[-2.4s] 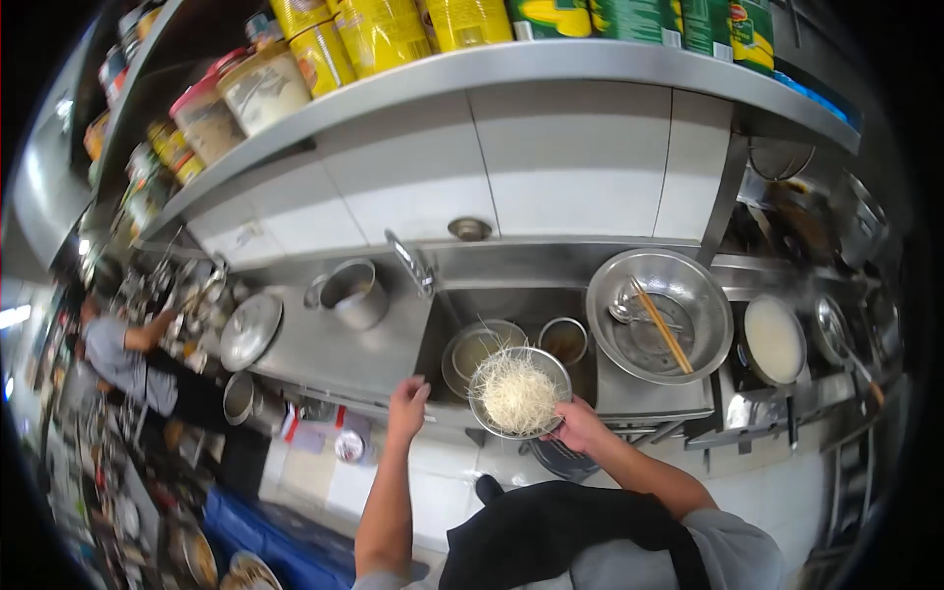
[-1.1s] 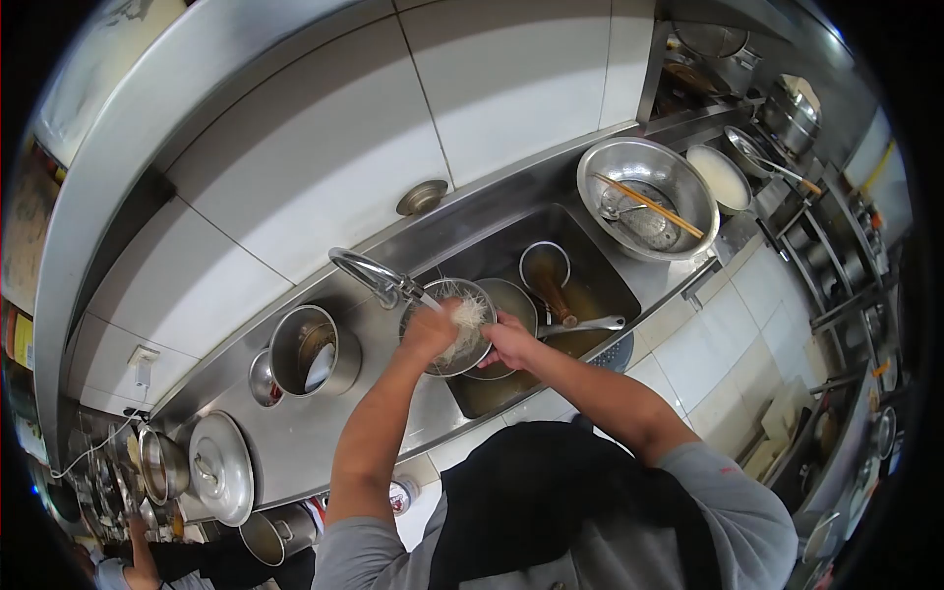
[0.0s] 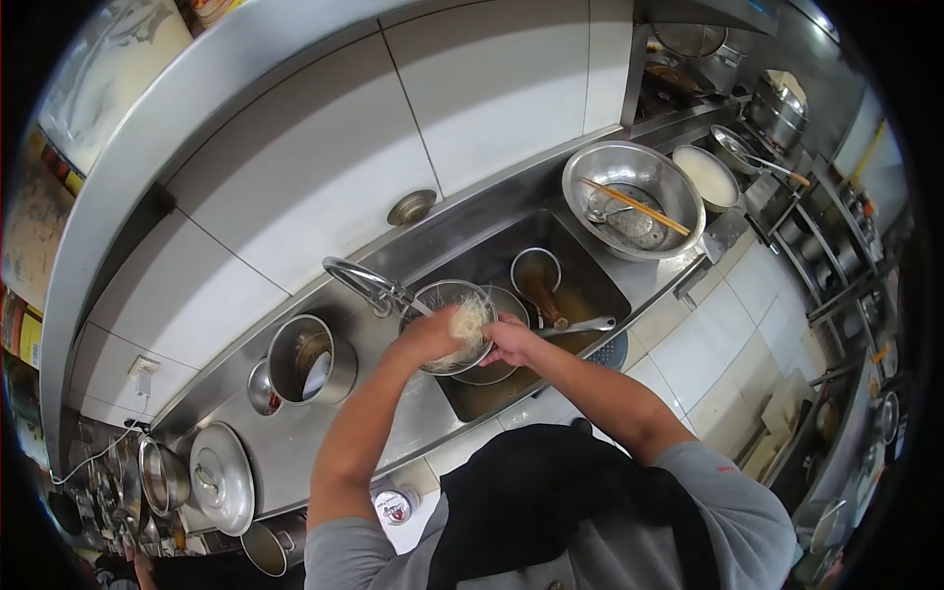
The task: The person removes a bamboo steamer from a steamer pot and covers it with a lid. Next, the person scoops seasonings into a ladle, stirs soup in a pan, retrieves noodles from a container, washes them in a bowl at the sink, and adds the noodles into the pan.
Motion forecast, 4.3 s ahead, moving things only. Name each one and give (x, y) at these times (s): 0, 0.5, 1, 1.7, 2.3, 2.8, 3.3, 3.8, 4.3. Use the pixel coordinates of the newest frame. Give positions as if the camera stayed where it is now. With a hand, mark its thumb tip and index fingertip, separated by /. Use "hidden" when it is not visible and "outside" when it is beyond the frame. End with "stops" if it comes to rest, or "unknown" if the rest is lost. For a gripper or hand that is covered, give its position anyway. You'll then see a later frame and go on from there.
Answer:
small steel bowl: (448, 327) (445, 329) (451, 341) (461, 337) (456, 336) (454, 337) (452, 345) (460, 336) (478, 323)
bunch of thin white noodles: (466, 323) (466, 334) (464, 347) (470, 341) (475, 332) (468, 333) (463, 344) (471, 346) (491, 328)
left hand: (462, 348)/(459, 304) (451, 351)/(467, 326) (448, 363)/(474, 325) (456, 357)/(478, 315) (471, 343)/(473, 319) (470, 352)/(461, 316) (469, 340)/(464, 323) (472, 320)/(461, 313) (478, 348)/(488, 306)
right hand: (480, 333)/(473, 319) (477, 330)/(471, 318) (483, 341)/(473, 329) (493, 338)/(486, 324) (490, 341)/(482, 329) (490, 339)/(483, 326) (488, 345)/(479, 333) (495, 340)/(486, 326) (513, 330)/(504, 316)

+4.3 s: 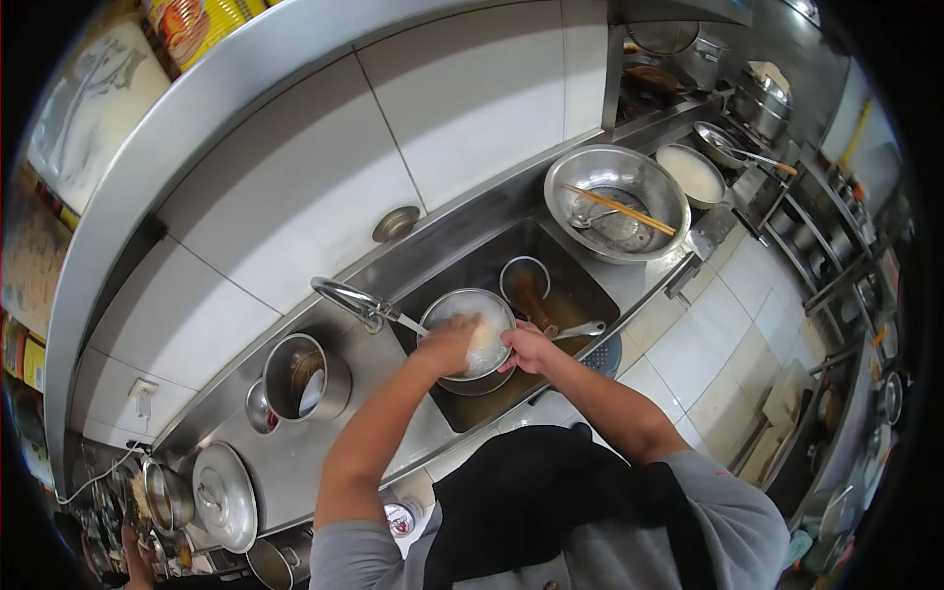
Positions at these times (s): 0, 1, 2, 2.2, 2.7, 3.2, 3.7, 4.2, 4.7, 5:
small steel bowl: (466, 335) (519, 307) (507, 316) (507, 320) (500, 320) (506, 315) (505, 312) stops
bunch of thin white noodles: (479, 339) (531, 309) (529, 312) (526, 317) (515, 333) (519, 325) (522, 318) (523, 314) stops
left hand: (468, 360)/(476, 317) (535, 302)/(534, 269) (535, 319)/(520, 304) (535, 316)/(531, 283) (508, 345)/(523, 307) (526, 294)/(509, 299) (522, 306)/(523, 280) (510, 336)/(520, 297) (527, 293)/(509, 290) (522, 296)/(516, 276)
right hand: (502, 340)/(492, 326) (550, 316)/(542, 302) (542, 319)/(533, 306) (541, 322)/(532, 310) (535, 324)/(526, 313) (539, 321)/(530, 310) (541, 317)/(533, 307) (533, 321)/(526, 308) (540, 317)/(532, 304) (539, 316)/(531, 303)

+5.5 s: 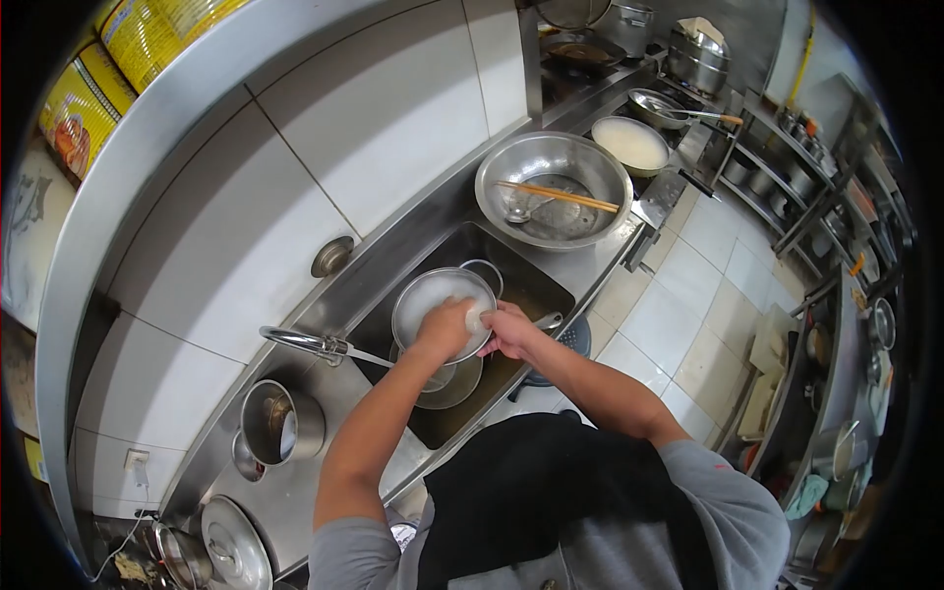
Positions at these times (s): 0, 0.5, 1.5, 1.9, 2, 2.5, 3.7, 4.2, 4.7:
bunch of thin white noodles: (472, 317) (469, 314) (466, 305) (462, 309) (463, 311) (465, 308) (468, 306) (455, 306) (451, 305)
left hand: (469, 328)/(470, 298) (468, 306)/(457, 304) (464, 308)/(452, 293) (467, 285)/(453, 296) (461, 286)/(451, 288) (462, 302)/(460, 279) (457, 308)/(451, 279) (439, 298)/(429, 294) (445, 295)/(431, 298)

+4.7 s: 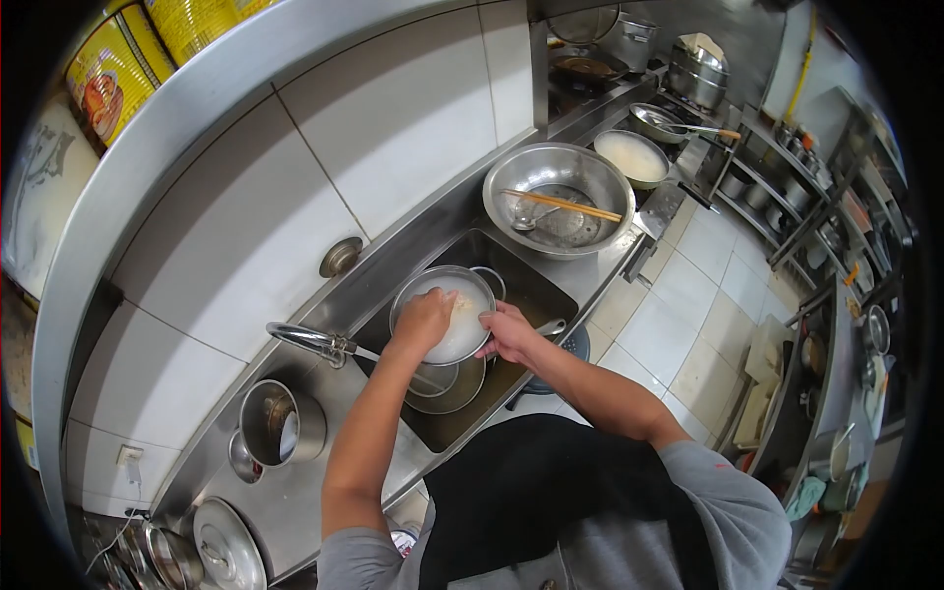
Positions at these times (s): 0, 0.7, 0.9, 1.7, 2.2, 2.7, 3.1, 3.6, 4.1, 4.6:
small steel bowl: (445, 316) (444, 319) (448, 319) (548, 306) (691, 283) (735, 254) (732, 204) (711, 163) (700, 146) (702, 149)
bunch of thin white noodles: (460, 307) (473, 316) (474, 318) (616, 321) (759, 298) (786, 256) (779, 189) (756, 143) (724, 96) (679, 129)
left hand: (455, 297)/(441, 300) (458, 322)/(467, 299) (462, 313)/(459, 294) (568, 337)/(569, 307) (698, 316)/(690, 297) (742, 282)/(736, 274) (746, 225)/(741, 223) (726, 177)/(720, 177) (688, 118)/(680, 118) (649, 144)/(639, 141)

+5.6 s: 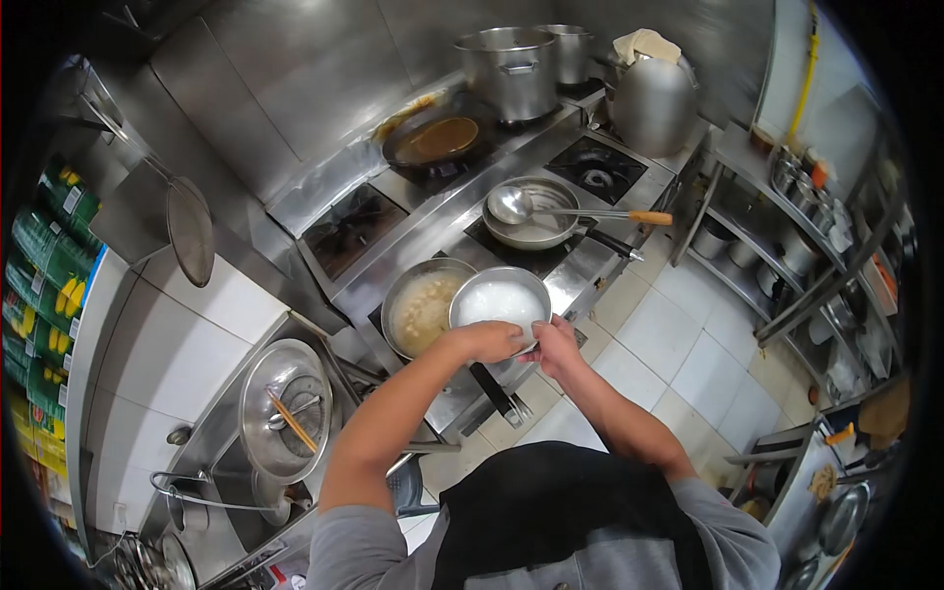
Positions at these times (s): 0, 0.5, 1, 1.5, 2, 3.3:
small steel bowl: (500, 311) (498, 303) (507, 301) (510, 304) (502, 308) (443, 320)
left hand: (523, 345)/(518, 340) (519, 331)/(504, 339) (440, 276)/(437, 286) (499, 288)/(499, 277) (518, 336)/(517, 325) (287, 336)/(294, 339)
right hand: (534, 329)/(529, 315) (530, 317)/(527, 307) (539, 315)/(537, 305) (540, 317)/(538, 306) (536, 323)/(532, 311) (483, 331)/(471, 327)

